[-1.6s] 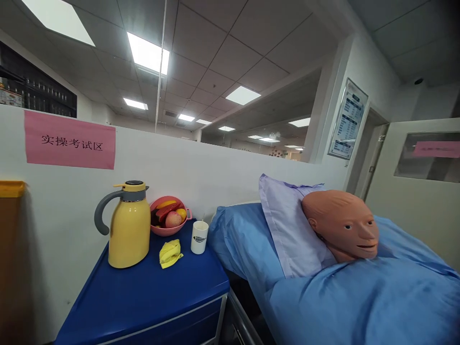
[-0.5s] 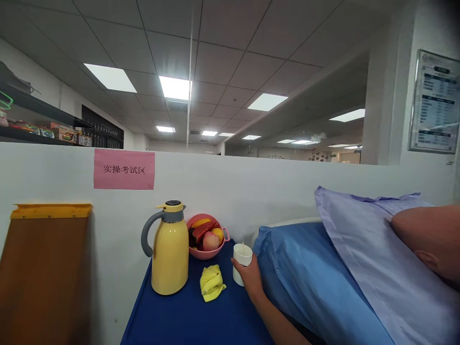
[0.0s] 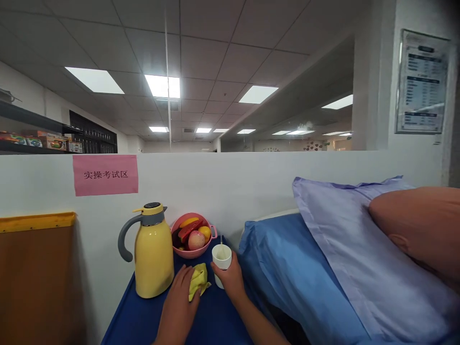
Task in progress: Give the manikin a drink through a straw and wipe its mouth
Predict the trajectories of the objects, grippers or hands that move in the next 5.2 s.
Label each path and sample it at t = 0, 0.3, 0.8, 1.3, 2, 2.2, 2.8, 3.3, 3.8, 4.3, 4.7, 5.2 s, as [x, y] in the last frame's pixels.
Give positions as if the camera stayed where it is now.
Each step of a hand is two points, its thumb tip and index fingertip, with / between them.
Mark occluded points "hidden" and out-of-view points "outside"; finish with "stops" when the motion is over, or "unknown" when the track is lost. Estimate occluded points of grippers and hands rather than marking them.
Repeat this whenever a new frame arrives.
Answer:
white cup with straw: [221, 266] [221, 268] [221, 274] [221, 272] outside hidden hidden hidden outside outside outside outside
yellow cloth: [198, 281] [199, 277] [200, 272] [199, 267] [227, 274] [273, 273] outside outside outside outside stops
right hand: [214, 261]/[223, 250] [213, 265]/[221, 253] [214, 265]/[220, 256] [213, 267]/[217, 248] outside/[421, 316] outside outside outside outside outside outside outside

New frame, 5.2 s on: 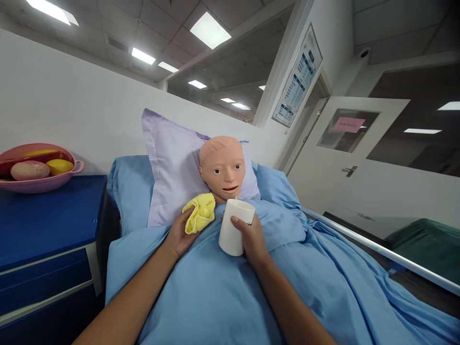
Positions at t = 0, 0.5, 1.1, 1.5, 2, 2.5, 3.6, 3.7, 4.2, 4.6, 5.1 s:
right hand: [231, 215]/[232, 207] [230, 217]/[231, 207] [233, 214]/[232, 205] [235, 211]/[233, 204] [236, 208]/[233, 204] [235, 205]/[232, 202] [233, 205]/[230, 204] stops

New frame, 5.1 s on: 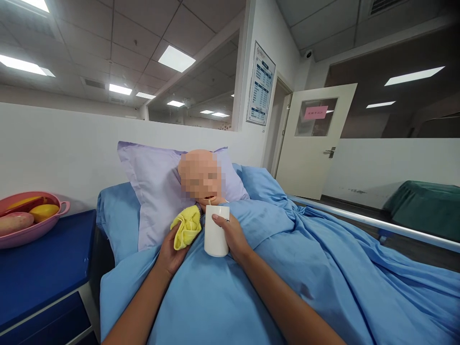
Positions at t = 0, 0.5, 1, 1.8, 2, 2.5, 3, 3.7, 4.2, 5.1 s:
white cup with straw: [217, 230] [217, 231] [216, 231] [217, 231] [217, 231] [217, 232] [217, 232] [217, 234] [228, 225] [234, 225]
yellow cloth: [187, 226] [187, 226] [187, 226] [187, 226] [187, 226] [187, 226] [187, 226] [188, 227] [190, 226] [222, 195]
left hand: [183, 222]/[190, 214] [183, 222]/[191, 213] [183, 222]/[192, 213] [183, 221]/[191, 213] [184, 221]/[191, 213] [183, 221]/[192, 214] [184, 221]/[192, 214] [183, 221]/[192, 214] [193, 220]/[190, 216] [227, 205]/[232, 197]
right hand: [212, 215]/[212, 216] [211, 216]/[211, 215] [212, 215]/[212, 212] [213, 215]/[212, 212] [213, 216]/[212, 212] [213, 216]/[211, 213] [212, 218]/[210, 212] [211, 221]/[215, 208] [223, 212]/[229, 202] [231, 209]/[239, 204]

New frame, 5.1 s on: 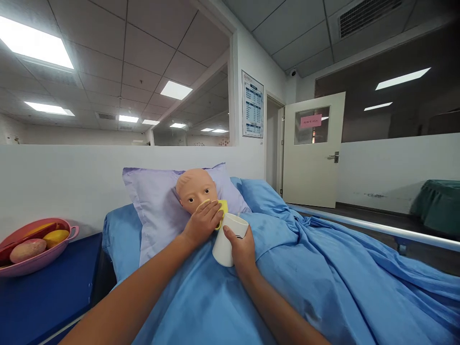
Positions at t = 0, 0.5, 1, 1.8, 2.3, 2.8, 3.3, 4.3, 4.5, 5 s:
yellow cloth: [216, 211] [208, 215] [203, 223] [207, 208] [202, 219] [206, 207] [201, 216] [196, 224] [204, 210] [198, 223]
left hand: [221, 221]/[225, 212] [224, 222]/[230, 218] [218, 232]/[223, 225] [224, 216]/[226, 210] [218, 229]/[222, 221] [217, 215]/[224, 206] [214, 228]/[220, 220] [213, 230]/[220, 223] [217, 215]/[223, 208] [214, 230]/[220, 223]
right hand: [224, 224]/[234, 219] [228, 222]/[235, 222] [222, 228]/[230, 222] [225, 229]/[233, 223] [221, 231]/[229, 224] stops

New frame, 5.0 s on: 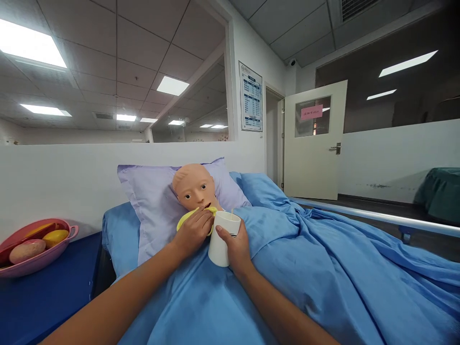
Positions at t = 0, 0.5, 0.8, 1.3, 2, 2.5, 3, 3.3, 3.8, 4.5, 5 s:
white cup with straw: [224, 239] [222, 238] [222, 238] [219, 239] [210, 248] stops
yellow cloth: [194, 218] [198, 203] [195, 216] [192, 227] [188, 247] [172, 253] [181, 251] [187, 255] [190, 255] [191, 257] [188, 249]
left hand: [211, 224]/[216, 218] [213, 212]/[219, 205] [209, 222]/[215, 215] [191, 231]/[191, 221] [179, 260]/[189, 246] [169, 249]/[166, 242] [177, 250]/[179, 237] [174, 270]/[185, 253] [188, 252]/[187, 240] [187, 270]/[189, 248] [190, 256]/[192, 243]
right hand: [217, 224]/[226, 216] [217, 224]/[226, 214] [215, 226]/[224, 217] [210, 228]/[219, 219] [201, 236]/[209, 226] [201, 235]/[209, 226] [202, 234]/[209, 226] [202, 234]/[209, 226] [203, 232]/[210, 226] [204, 229]/[209, 225] [205, 228]/[210, 225]

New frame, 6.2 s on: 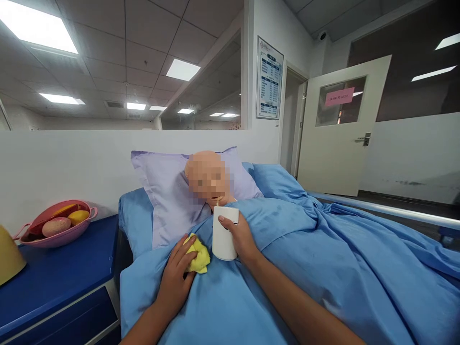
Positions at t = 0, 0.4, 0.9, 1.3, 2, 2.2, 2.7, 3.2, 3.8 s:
white cup with straw: [225, 233] [225, 233] [225, 233] [223, 234] [223, 234] [223, 236] [225, 240] [239, 227] [238, 228]
yellow cloth: [198, 255] [181, 232] [199, 232] [202, 234] [188, 208] [186, 205] [206, 190] [226, 194] [234, 193]
left hand: [191, 265]/[198, 258] [180, 226]/[176, 220] [189, 236]/[199, 221] [203, 245]/[204, 224] [192, 213]/[192, 205] [189, 207]/[190, 199] [200, 197]/[207, 184] [229, 202]/[235, 194] [225, 202]/[236, 191]
right hand: [219, 216]/[222, 214] [219, 216]/[222, 214] [218, 216]/[222, 214] [216, 217]/[221, 214] [217, 217]/[221, 213] [217, 220]/[221, 214] [217, 228]/[224, 215] [238, 209]/[244, 207] [236, 209]/[241, 208]

